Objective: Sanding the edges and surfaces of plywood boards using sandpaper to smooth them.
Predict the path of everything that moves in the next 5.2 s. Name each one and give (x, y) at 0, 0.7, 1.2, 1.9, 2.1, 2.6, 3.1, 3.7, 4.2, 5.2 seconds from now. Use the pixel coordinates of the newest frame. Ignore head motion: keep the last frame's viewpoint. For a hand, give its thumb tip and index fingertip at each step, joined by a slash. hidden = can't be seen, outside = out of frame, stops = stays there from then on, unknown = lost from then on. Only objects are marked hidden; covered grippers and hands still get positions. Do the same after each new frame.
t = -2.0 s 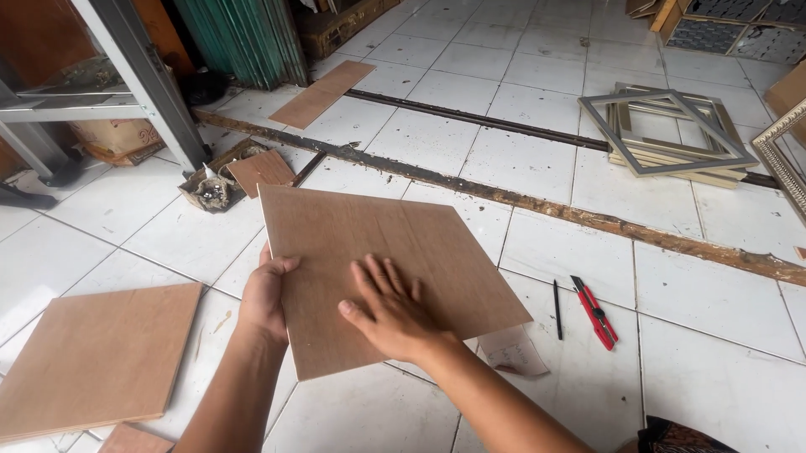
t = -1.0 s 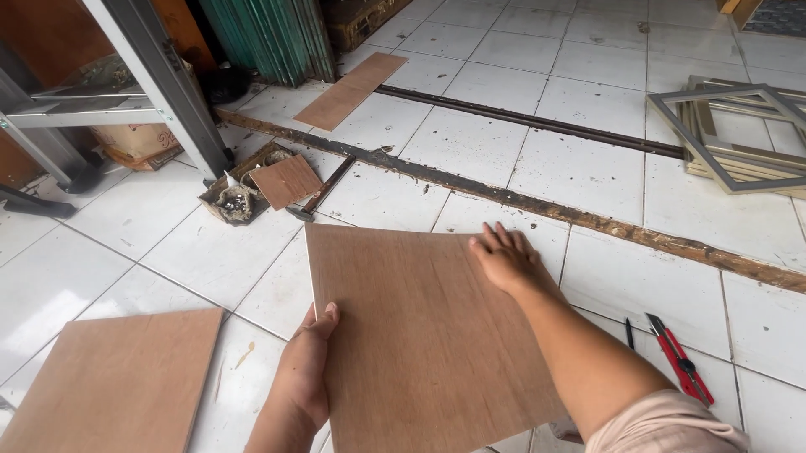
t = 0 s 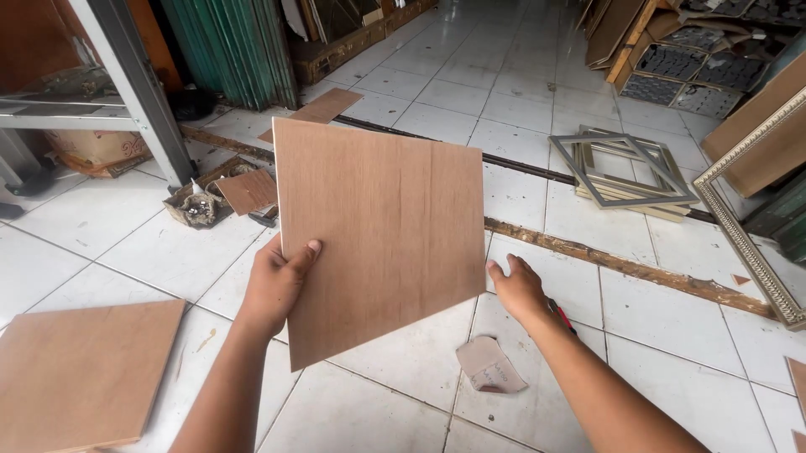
reddish-brown plywood board: (378, 233) (355, 282) (352, 284) (360, 290) (362, 285) (365, 299) (364, 330) (367, 316) stops
piece of sandpaper: (490, 365) (490, 365) (490, 365) (490, 365) (490, 365) (490, 365) (533, 410) (338, 230) (407, 236) (450, 244)
left hand: (319, 245)/(314, 237) (210, 251)/(243, 256) (267, 259)/(263, 236) (267, 252)/(274, 246) (276, 251)/(284, 247) (272, 269)/(269, 255) (277, 302)/(258, 277) (284, 276)/(263, 241) (297, 272)/(277, 240) (293, 269)/(270, 232)
right hand: (493, 260)/(509, 259) (450, 331)/(476, 312) (364, 309)/(365, 279) (343, 235)/(346, 220) (420, 222)/(436, 221) (467, 312)/(484, 303) (519, 389)/(521, 391) (298, 241)/(309, 221) (405, 243)/(406, 242) (446, 254)/(450, 245)

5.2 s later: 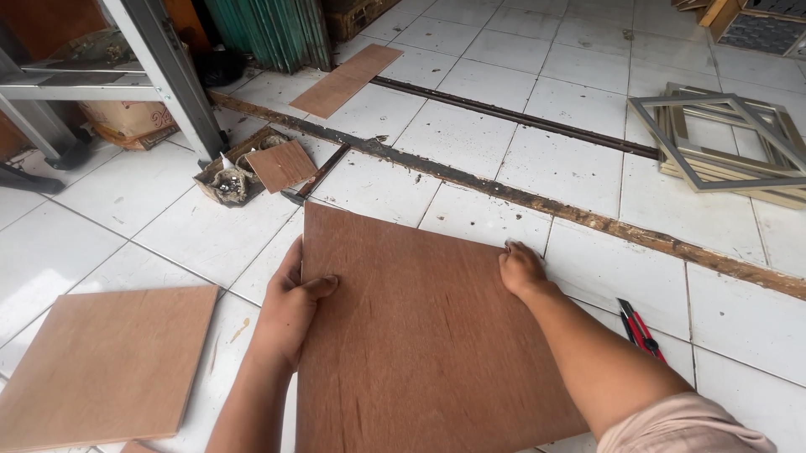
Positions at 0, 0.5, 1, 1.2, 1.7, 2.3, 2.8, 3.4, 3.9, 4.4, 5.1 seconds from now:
reddish-brown plywood board: (422, 333) (417, 344) (408, 344) (407, 329) (389, 314) (392, 317) (411, 319) (424, 329) (440, 344) (442, 346) (454, 351)
piece of sandpaper: (513, 245) (582, 362) (581, 406) outside outside (630, 408) (623, 376) (617, 450) (575, 414) (600, 355) (625, 377)
left hand: (336, 284)/(309, 235) (321, 305)/(311, 256) (304, 344)/(286, 266) (309, 331)/(278, 258) (300, 302)/(263, 254) (298, 306)/(271, 256) (318, 305)/(295, 256) (330, 312)/(313, 254) (347, 321)/(332, 260) (345, 323)/(331, 266) (351, 318)/(339, 272)
right hand: (505, 255)/(508, 243) (525, 335)/(524, 313) (533, 358)/(539, 336) (493, 376)/(477, 327) (467, 437)/(429, 379) (535, 365)/(528, 334) (536, 343)/(535, 326) (484, 391)/(459, 344) (476, 381)/(451, 334) (525, 341)/(512, 310) (557, 362)/(553, 331)

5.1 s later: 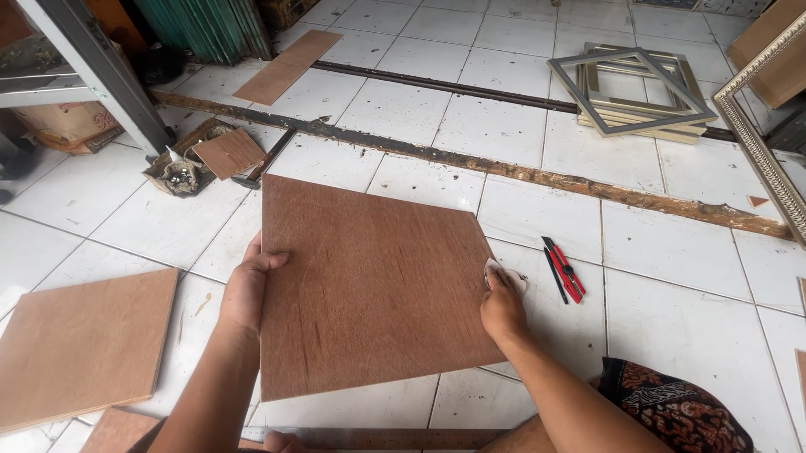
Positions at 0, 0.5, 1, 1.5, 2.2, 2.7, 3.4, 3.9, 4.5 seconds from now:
piece of sandpaper: (504, 274) (487, 246) (458, 250) (444, 254) (434, 253) (482, 245) (453, 242) (454, 228) (465, 228)
left hand: (281, 262)/(272, 229) (292, 267)/(280, 224) (288, 265)/(274, 223) (288, 263)/(276, 219) (282, 262)/(268, 223) (278, 261)/(266, 221) (277, 267)/(267, 225) (291, 259)/(290, 230) (317, 260)/(301, 234)
right hand: (494, 296)/(489, 270) (484, 264)/(477, 245) (445, 269)/(445, 249) (439, 277)/(433, 256) (432, 278)/(419, 254) (480, 262)/(477, 245) (452, 259)/(444, 246) (456, 251)/(439, 224) (460, 252)/(448, 223)

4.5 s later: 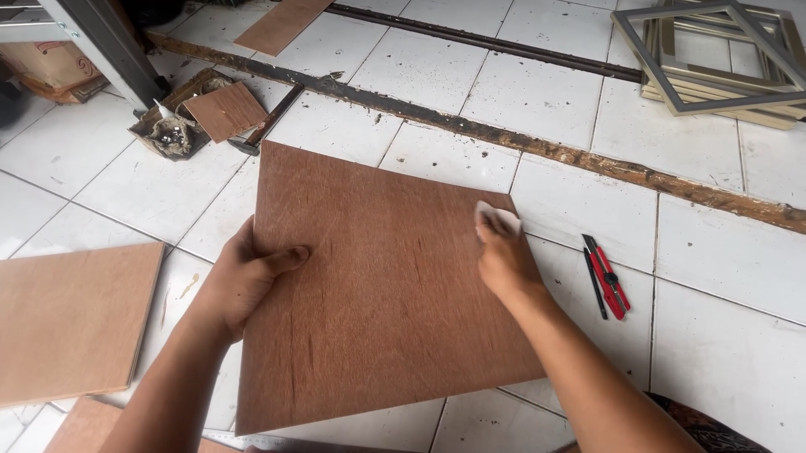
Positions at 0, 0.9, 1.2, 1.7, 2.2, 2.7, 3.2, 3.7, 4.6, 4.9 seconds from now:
reddish-brown plywood board: (388, 283) (408, 288) (416, 299) (426, 303) (415, 304) (372, 286) (325, 262) (339, 262) (354, 269) (370, 284)
piece of sandpaper: (497, 219) (530, 203) (483, 196) (511, 200) (527, 207) (508, 236) (487, 278) (477, 279) (481, 275) (508, 266)
left hand: (316, 261)/(301, 222) (336, 266)/(326, 229) (328, 259)/(322, 230) (341, 260)/(338, 236) (324, 260)/(319, 230) (289, 265)/(276, 231) (233, 255)/(214, 224) (243, 253)/(220, 223) (265, 258)/(247, 225) (282, 262)/(271, 224)
right hand: (488, 247)/(477, 212) (520, 226)/(514, 198) (492, 222)/(470, 183) (518, 218)/(496, 192) (521, 226)/(509, 197) (504, 261)/(494, 232) (480, 321)/(472, 274) (477, 316)/(460, 270) (472, 302)/(465, 275) (501, 292)/(493, 258)

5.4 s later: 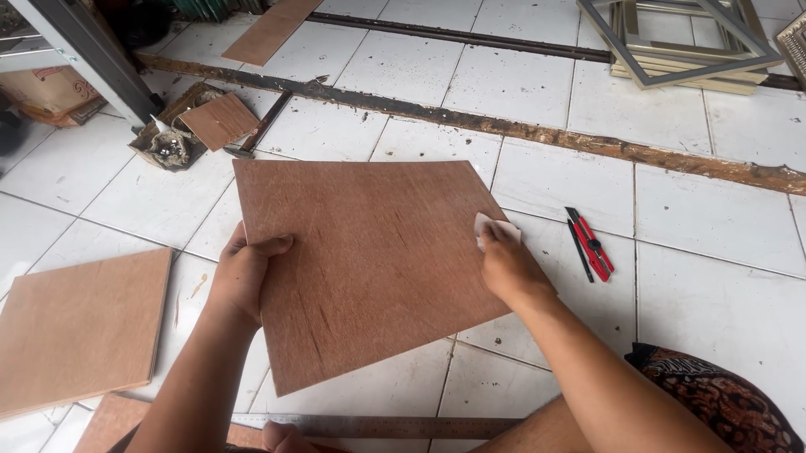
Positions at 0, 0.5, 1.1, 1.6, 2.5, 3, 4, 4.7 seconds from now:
reddish-brown plywood board: (370, 262) (371, 259) (369, 252) (362, 250) (360, 246) (362, 251) (386, 265) (387, 266)
piece of sandpaper: (497, 229) (513, 231) (437, 254) (397, 268) (386, 279) (368, 261) (453, 239) (463, 238)
left hand: (291, 242)/(277, 213) (283, 238)/(268, 207) (280, 234)/(258, 202) (271, 232)/(245, 200) (268, 235)/(241, 200) (274, 240)/(252, 200) (271, 223)/(266, 207) (284, 225)/(268, 201)
right hand: (493, 253)/(487, 230) (511, 255)/(502, 228) (438, 290)/(417, 255) (416, 308)/(380, 277) (400, 320)/(367, 289) (400, 305)/(346, 275) (452, 269)/(434, 240) (462, 276)/(443, 237)

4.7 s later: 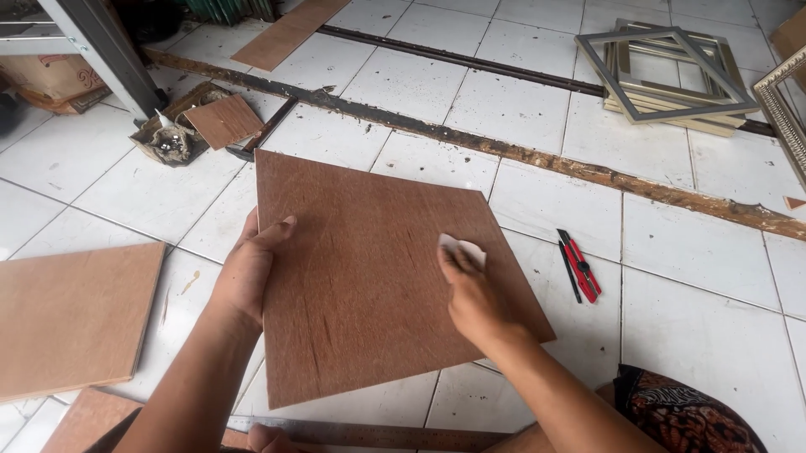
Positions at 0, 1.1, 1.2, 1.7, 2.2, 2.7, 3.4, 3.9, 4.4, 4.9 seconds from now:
reddish-brown plywood board: (388, 274) (388, 271) (384, 269) (382, 273) (388, 282) (407, 292) (413, 292) (416, 287) stops
piece of sandpaper: (462, 252) (403, 250) (482, 239) (514, 243) (510, 241) (504, 232) (408, 220) (424, 204) (458, 208) (490, 206)
left hand: (290, 227)/(273, 202) (294, 242)/(271, 192) (291, 243)/(268, 193) (289, 249)/(267, 199) (306, 257)/(298, 223) (335, 256)/(319, 231) (346, 259)/(326, 233) (346, 258)/(325, 233) (342, 257)/(321, 232) (346, 256)/(328, 233)
right hand: (459, 289)/(442, 249) (417, 286)/(380, 253) (482, 270)/(466, 236) (503, 261)/(503, 247) (504, 264)/(496, 238) (500, 257)/(490, 230) (420, 255)/(391, 230) (435, 231)/(406, 207) (464, 238)/(441, 209) (493, 234)/(474, 208)

